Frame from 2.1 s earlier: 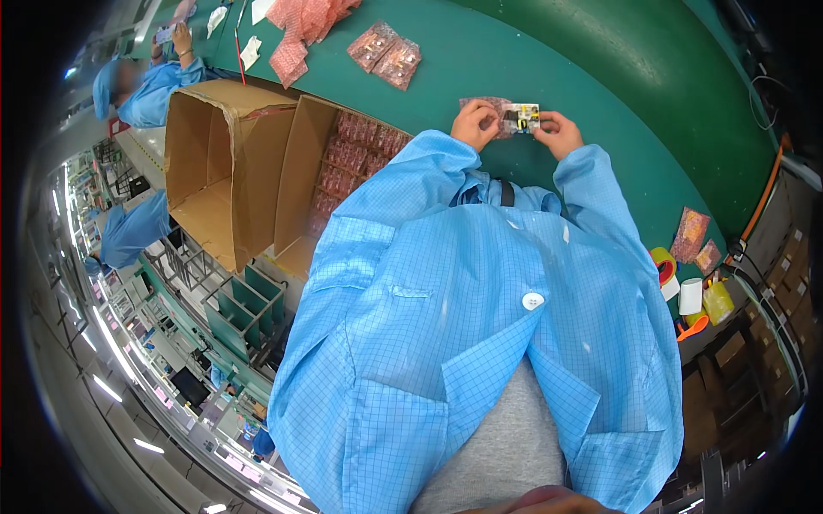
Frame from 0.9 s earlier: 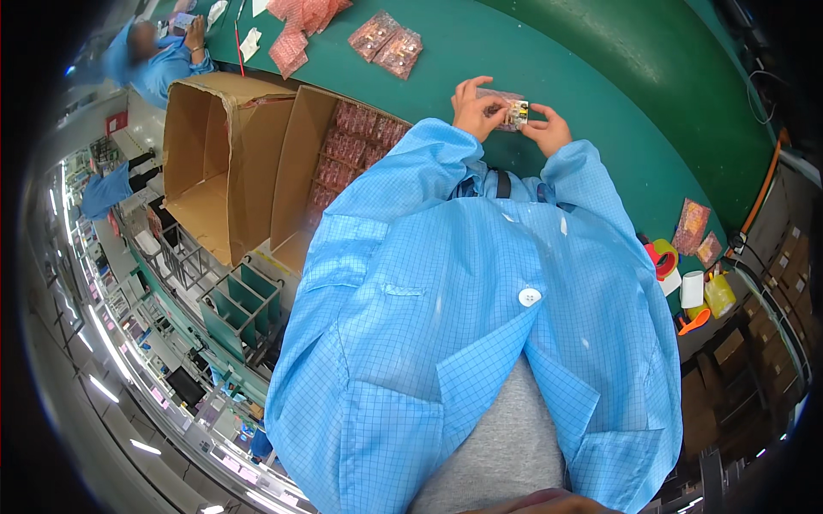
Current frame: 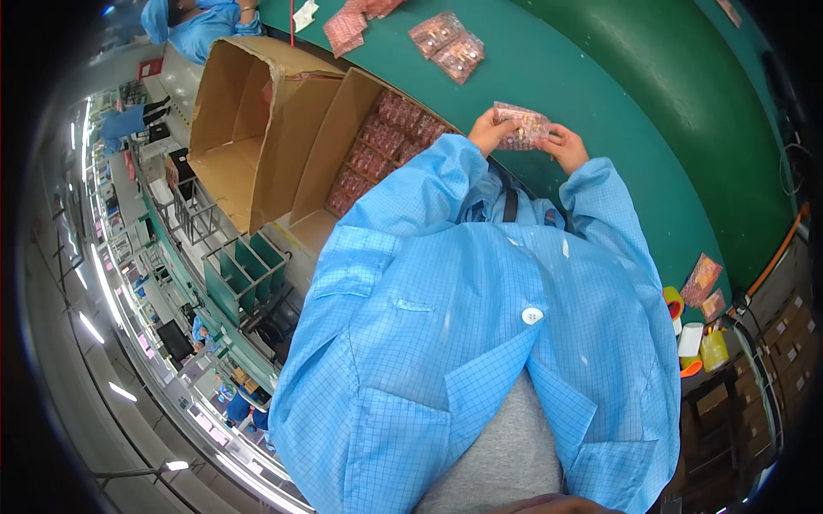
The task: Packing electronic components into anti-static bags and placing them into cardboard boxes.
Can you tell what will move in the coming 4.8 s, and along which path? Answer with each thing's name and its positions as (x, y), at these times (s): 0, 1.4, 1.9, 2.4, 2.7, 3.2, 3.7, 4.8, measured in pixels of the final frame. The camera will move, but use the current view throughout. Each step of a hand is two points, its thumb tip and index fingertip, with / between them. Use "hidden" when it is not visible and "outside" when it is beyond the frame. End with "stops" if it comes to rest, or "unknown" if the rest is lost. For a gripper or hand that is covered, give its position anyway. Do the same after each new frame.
small circuit board: (527, 130) (508, 100) (508, 100) (508, 100) (501, 92) (498, 90) (505, 84) (497, 81)
pink anti-static bubble bag: (521, 127) (508, 100) (508, 100) (508, 100) (501, 91) (498, 90) (505, 84) (497, 82)
circuit board in pink bag: (459, 57) (461, 55) (454, 55) (486, 55) (459, 44) (466, 51) (460, 53) (470, 59)
left hand: (517, 120)/(512, 109) (464, 79)/(457, 84) (480, 79)/(445, 39) (491, 74)/(476, 37) (464, 56)/(445, 28) (460, 47)/(434, 27) (450, 43)/(422, 30) (476, 73)/(453, 48)
right hand: (538, 139)/(538, 123) (493, 55)/(497, 56) (482, 57)/(487, 55) (517, 52)/(515, 52) (515, 85)/(526, 102) (492, 89)/(505, 101) (505, 90)/(516, 99) (495, 54)/(501, 52)

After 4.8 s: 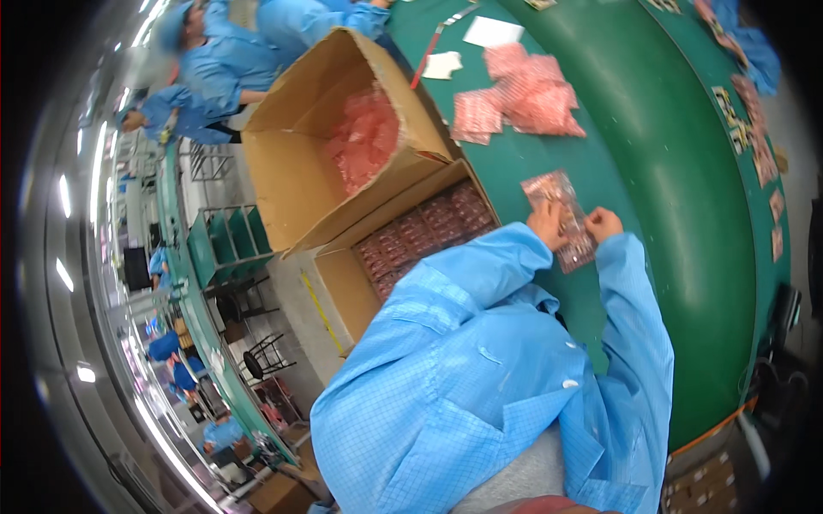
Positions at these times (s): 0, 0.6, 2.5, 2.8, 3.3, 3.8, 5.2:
small circuit board: (575, 249) (575, 249) (576, 238) (572, 223) (568, 215) (568, 215) hidden
pink anti-static bubble bag: (575, 251) (575, 251) (576, 238) (572, 223) (568, 215) (568, 215) hidden
circuit board in pink bag: (567, 221) (570, 220) (573, 209) (563, 195) (559, 191) (559, 191) hidden
circuit board in pink bag: (548, 191) (548, 191) (563, 181) (551, 171) (548, 167) (548, 167) hidden
left hand: (566, 238)/(563, 206) (571, 235)/(562, 205) (569, 199)/(555, 167) (559, 193)/(545, 161) (557, 201)/(552, 182) (556, 300)/(565, 300) (560, 365)/(560, 366)
right hand: (585, 220)/(590, 221) (590, 229)/(593, 224) (576, 235)/(584, 238) (573, 225)/(582, 230) (578, 231)/(579, 236) (580, 279)/(577, 279) (576, 336)/(574, 333)

